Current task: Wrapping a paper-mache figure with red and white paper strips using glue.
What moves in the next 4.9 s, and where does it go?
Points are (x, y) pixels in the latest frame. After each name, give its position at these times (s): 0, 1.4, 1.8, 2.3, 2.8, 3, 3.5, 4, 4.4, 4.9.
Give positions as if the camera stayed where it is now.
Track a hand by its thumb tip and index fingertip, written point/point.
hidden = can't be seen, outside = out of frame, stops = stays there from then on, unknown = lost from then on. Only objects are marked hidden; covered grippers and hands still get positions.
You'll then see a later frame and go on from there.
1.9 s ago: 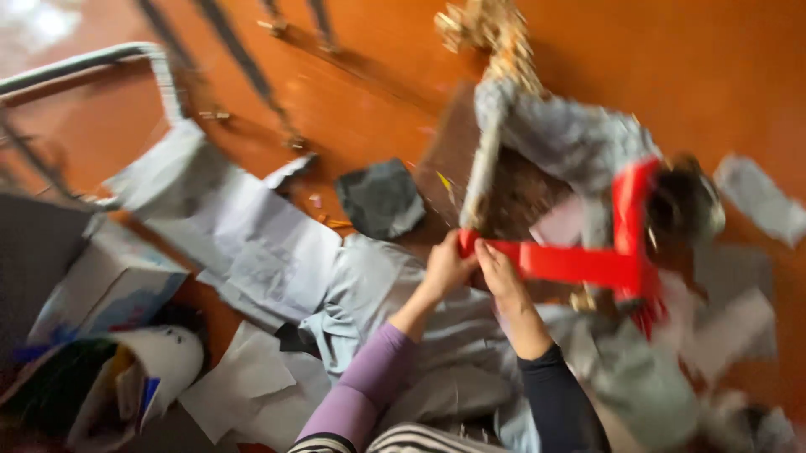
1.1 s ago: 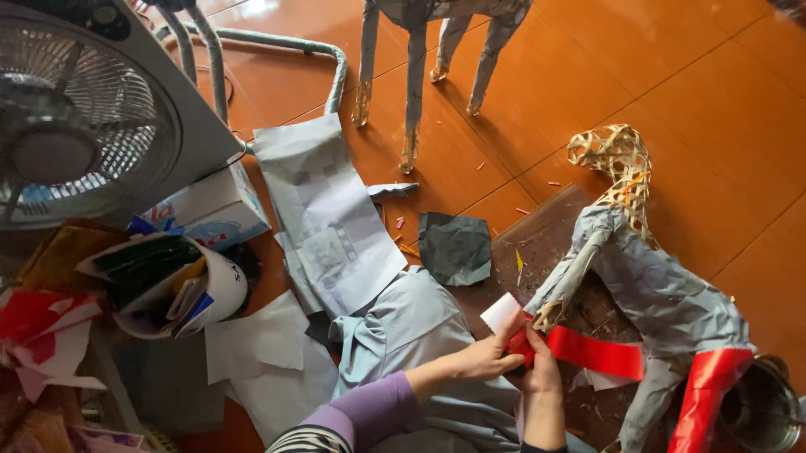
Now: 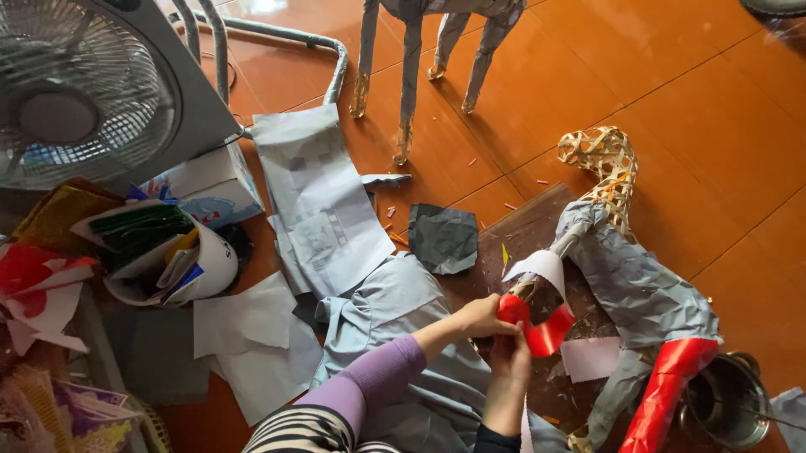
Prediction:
paper-mache horse with woven head and red legs: (630, 279) (648, 301) (682, 309) (652, 314) (654, 311) (646, 312) (651, 308) (655, 315) (637, 310) (634, 307)
short red paper strip with white back: (544, 330) (525, 289) (569, 291) (539, 312) (549, 333) (555, 339) (520, 297) (588, 294) (552, 308) (524, 301)
left hand: (519, 331)/(498, 308) (508, 336)/(518, 289) (572, 272)/(593, 251) (531, 313)/(530, 294) (526, 321)/(523, 295) (518, 319)/(519, 295) (522, 331)/(523, 272) (578, 305)/(613, 275) (546, 310)/(537, 296) (535, 311)/(535, 278)
right hand: (523, 322)/(514, 309) (514, 303)/(505, 299) (509, 311)/(556, 310) (537, 324)/(531, 318) (543, 366)/(519, 358) (538, 325)/(525, 323) (545, 289)/(530, 283) (545, 303)/(543, 300) (543, 311)/(540, 304) (541, 277)/(527, 280)

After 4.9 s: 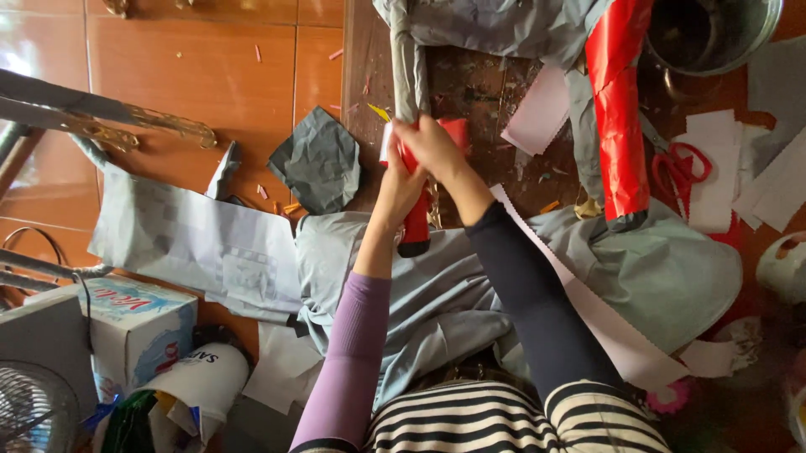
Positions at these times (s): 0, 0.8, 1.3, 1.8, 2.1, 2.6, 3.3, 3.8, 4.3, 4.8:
paper-mache horse with woven head and red legs: (497, 25) (501, 23) (500, 20) (500, 21) (496, 23) (494, 21) (493, 16) (490, 2) outside outside
short red paper strip with white back: (413, 157) (420, 94) (422, 114) (408, 133) (403, 133) (415, 101) (408, 152) (399, 158) (394, 156) (392, 153)
left hand: (425, 159)/(396, 129) (432, 92)/(385, 26) (420, 128)/(400, 112) (412, 140)/(372, 94) (383, 84)/(342, 34) (415, 97)/(407, 97) (388, 101)/(400, 90) (384, 84)/(400, 84) (379, 71)/(387, 98) (376, 74)/(377, 93)
right hand: (400, 119)/(398, 133) (418, 123)/(421, 132) (441, 118)/(434, 132) (400, 90)/(387, 98) (391, 107)/(415, 74) (427, 96)/(420, 103) (397, 86)/(393, 80) (497, 76)/(500, 51) outside outside

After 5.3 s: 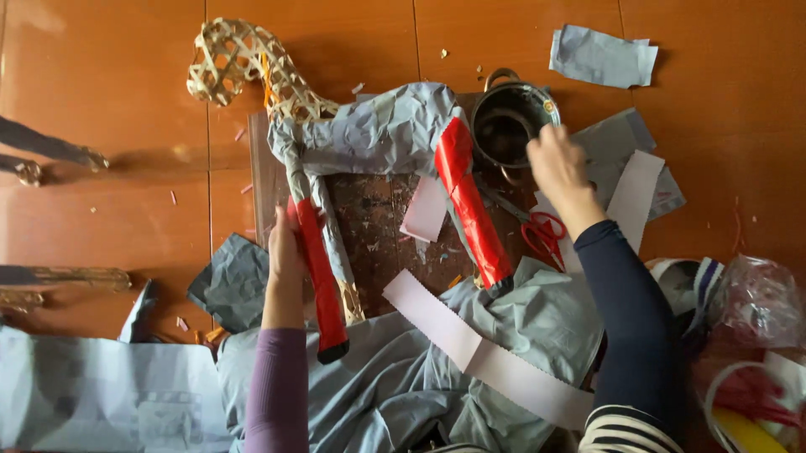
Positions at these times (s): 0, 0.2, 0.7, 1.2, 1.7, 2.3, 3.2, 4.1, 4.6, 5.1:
paper-mache horse with woven head and red legs: (371, 132) (372, 132) (393, 143) (397, 136) (389, 139) (382, 138) (381, 139) (303, 179) (277, 179) (280, 157)
short red paper strip with white back: (319, 264) (324, 265) (342, 260) (345, 264) (337, 262) (346, 305) (331, 257) (357, 238) (338, 231) (348, 261)
thin glue brush: (539, 136) (514, 152) (349, 226) (325, 238) (359, 197) (500, 128) hidden hidden hidden (528, 167)
dark gray paper sheet: (230, 282) (230, 282) (230, 282) (230, 282) (230, 282) (230, 282) (230, 282) (230, 282) (230, 282) (253, 285)
left hand: (277, 207)/(309, 203) (265, 210)/(307, 193) (279, 218)/(317, 197) (277, 221)/(317, 199) (284, 213)/(316, 196) (330, 222)/(317, 181) (344, 295)/(337, 271) (275, 332)/(277, 288) (346, 259)/(343, 241) (294, 277)/(286, 268)
right hand: (539, 141)/(548, 142) (537, 161)/(534, 162) (389, 236)/(369, 225) (356, 256)/(344, 234) (405, 230)/(404, 216) (504, 153)/(503, 134) (310, 188)/(311, 199) (402, 299)/(366, 269) (401, 303)/(387, 303) (388, 307)/(377, 306)

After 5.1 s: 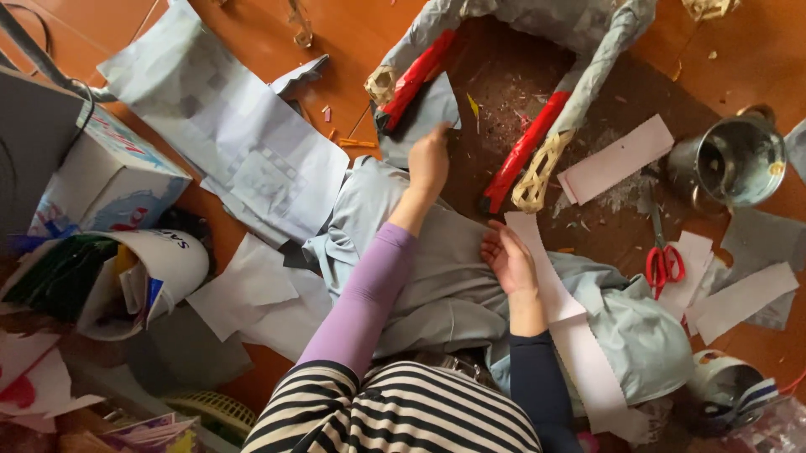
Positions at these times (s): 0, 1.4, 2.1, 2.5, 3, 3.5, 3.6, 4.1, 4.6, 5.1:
paper-mache horse with woven head and red legs: (535, 15) (535, 15) (535, 15) (535, 15) (535, 15) (548, 19) (546, 21) (541, 24) (533, 24) (526, 36)
dark gray paper sheet: (422, 120) (481, 243) (522, 212) (504, 208) (542, 190) (530, 197) (530, 199) (536, 220) (534, 212) (526, 215)
left hand: (443, 141)/(442, 128) (452, 199)/(444, 181) (463, 174)/(487, 183) (476, 186)/(497, 192) (520, 206)/(520, 182) (529, 182)/(526, 170) (531, 176)/(524, 164) (548, 196)/(549, 169) (545, 192)/(546, 178) (541, 197)/(546, 174)
right hand: (505, 229)/(492, 221) (522, 245)/(516, 234) (553, 212)/(577, 184) (550, 244)/(575, 209) (557, 193)/(566, 198) (543, 197)/(550, 195) (541, 193)/(549, 193) (536, 249)/(530, 245) (535, 210)/(543, 206) (539, 201)/(556, 182)

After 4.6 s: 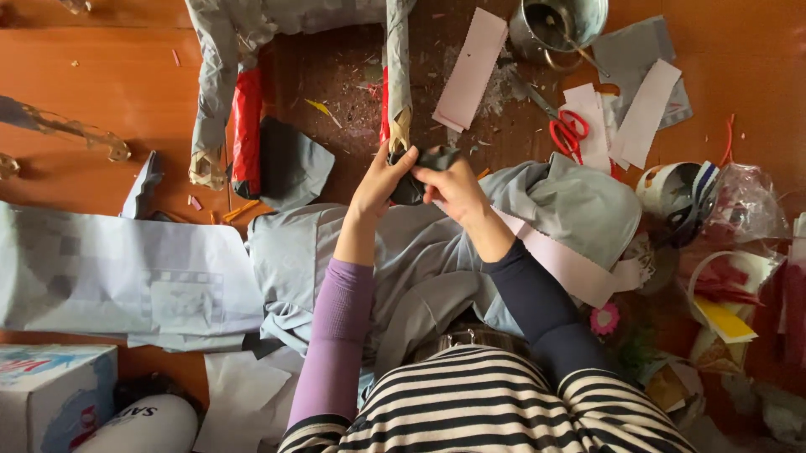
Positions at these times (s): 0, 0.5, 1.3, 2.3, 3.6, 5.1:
paper-mache horse with woven head and red legs: (302, 15) (304, 31) (298, 2) outside (299, 3) (308, 25)
long red paper strip with white back: (567, 264) (567, 264) (556, 264) (622, 152) (541, 202) (533, 185)
thin glue brush: (579, 48) (579, 48) (579, 48) (565, 11) (600, 64) (600, 64)
dark gray paper sheet: (413, 176) (406, 184) (391, 184) (393, 180) hidden (395, 205)
left hand: (413, 151)/(410, 135) (414, 157)/(408, 132) (398, 151)/(401, 134) (397, 147)/(397, 147) (356, 146)/(389, 143) (364, 179)/(370, 185)
right hand: (417, 171)/(422, 162) (411, 163)/(409, 141) (447, 191)/(455, 172) outside (389, 193)/(376, 165) (431, 182)/(432, 172)

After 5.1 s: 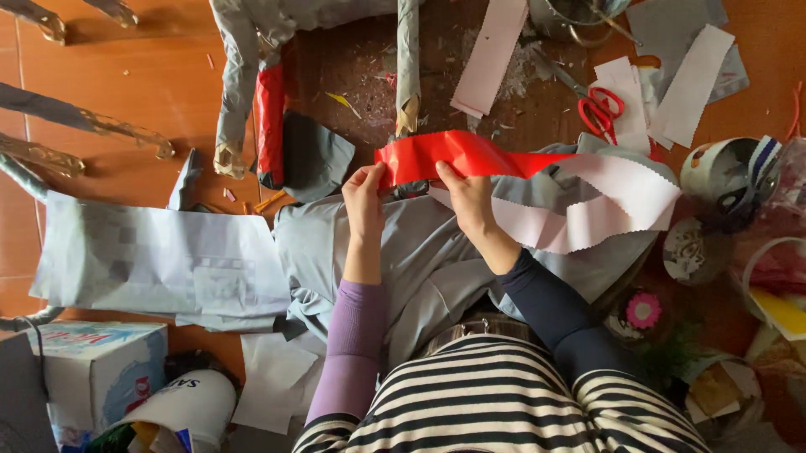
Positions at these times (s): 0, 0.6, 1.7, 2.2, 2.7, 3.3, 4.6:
paper-mache horse with woven head and red legs: (315, 13) (320, 21) outside outside outside outside (298, 43)
long red paper strip with white back: (548, 161) (550, 162) (528, 167) (598, 108) (602, 118) (567, 122) (511, 136)
dark gray paper sheet: (409, 189) (415, 191) hidden hidden hidden hidden (407, 220)
light gray cloth: (441, 258) (441, 258) (441, 258) (472, 238) (456, 238) (440, 260) (440, 260)
left hand: (378, 164)/(383, 169) (403, 173)/(397, 152) (407, 177)/(399, 162) (405, 173)/(398, 158) (402, 176)/(395, 161) (407, 174)/(389, 153) (387, 204)/(346, 176)
right hand: (441, 163)/(442, 153) (435, 166)/(436, 154) (566, 207)/(566, 189) (612, 181)/(631, 187) (635, 240)/(640, 244) (454, 173)/(450, 163) (390, 180)/(375, 172)

